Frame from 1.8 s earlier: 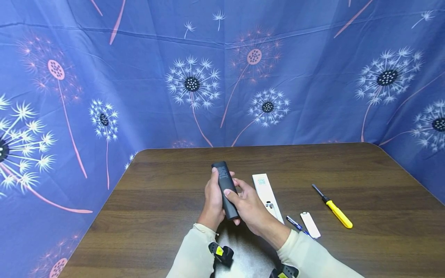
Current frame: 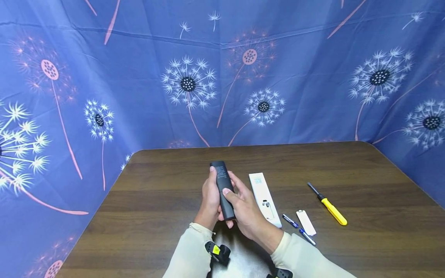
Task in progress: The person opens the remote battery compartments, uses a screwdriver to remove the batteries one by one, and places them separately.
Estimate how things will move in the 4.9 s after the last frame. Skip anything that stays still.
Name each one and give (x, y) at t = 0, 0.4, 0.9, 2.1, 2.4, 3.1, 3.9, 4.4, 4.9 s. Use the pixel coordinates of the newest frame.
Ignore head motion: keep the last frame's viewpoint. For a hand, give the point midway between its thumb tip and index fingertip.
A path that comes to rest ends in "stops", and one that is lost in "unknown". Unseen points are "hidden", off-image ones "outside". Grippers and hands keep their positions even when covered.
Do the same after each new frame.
left hand: (224, 172) (224, 172) (223, 173) (222, 171) (222, 171) (214, 171) stops
right hand: (229, 182) (230, 183) (227, 182) (228, 184) (228, 186) (224, 193) (225, 200) stops

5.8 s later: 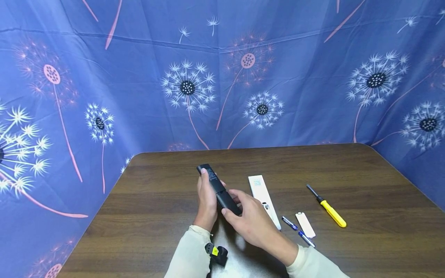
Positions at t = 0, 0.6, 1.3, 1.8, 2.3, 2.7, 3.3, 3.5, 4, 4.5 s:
black battery cover: (229, 204) (229, 204) (235, 208) (240, 213) (243, 218) (247, 228) (248, 243) (249, 247) (251, 249) (254, 253)
right hand: (229, 201) (230, 203) (235, 206) (237, 212) (242, 216) (245, 228) (248, 245) (250, 254) (252, 255) (266, 227)

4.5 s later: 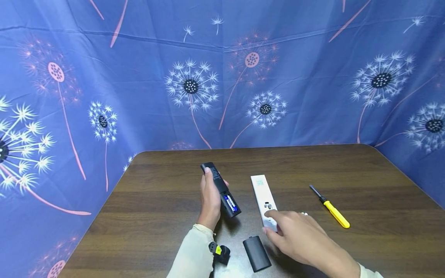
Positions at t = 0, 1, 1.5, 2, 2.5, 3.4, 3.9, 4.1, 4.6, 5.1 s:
yellow-handled screwdriver: (330, 206) (330, 206) (330, 206) (329, 205) (331, 203) (328, 202) (330, 205) (329, 203) (326, 199) (314, 198)
right hand: (269, 227) (314, 208) (324, 205) (329, 203) (332, 202) (333, 204) (340, 208) (338, 206) (332, 203) (318, 199)

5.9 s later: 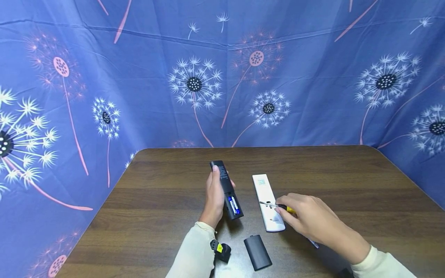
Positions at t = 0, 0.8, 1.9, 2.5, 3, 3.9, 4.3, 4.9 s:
yellow-handled screwdriver: (287, 208) (272, 217) (265, 215) (264, 213) (263, 212) (267, 211) (269, 211) (270, 213)
right hand: (282, 211) (263, 219) (257, 220) (254, 217) (254, 217) (260, 214) stops

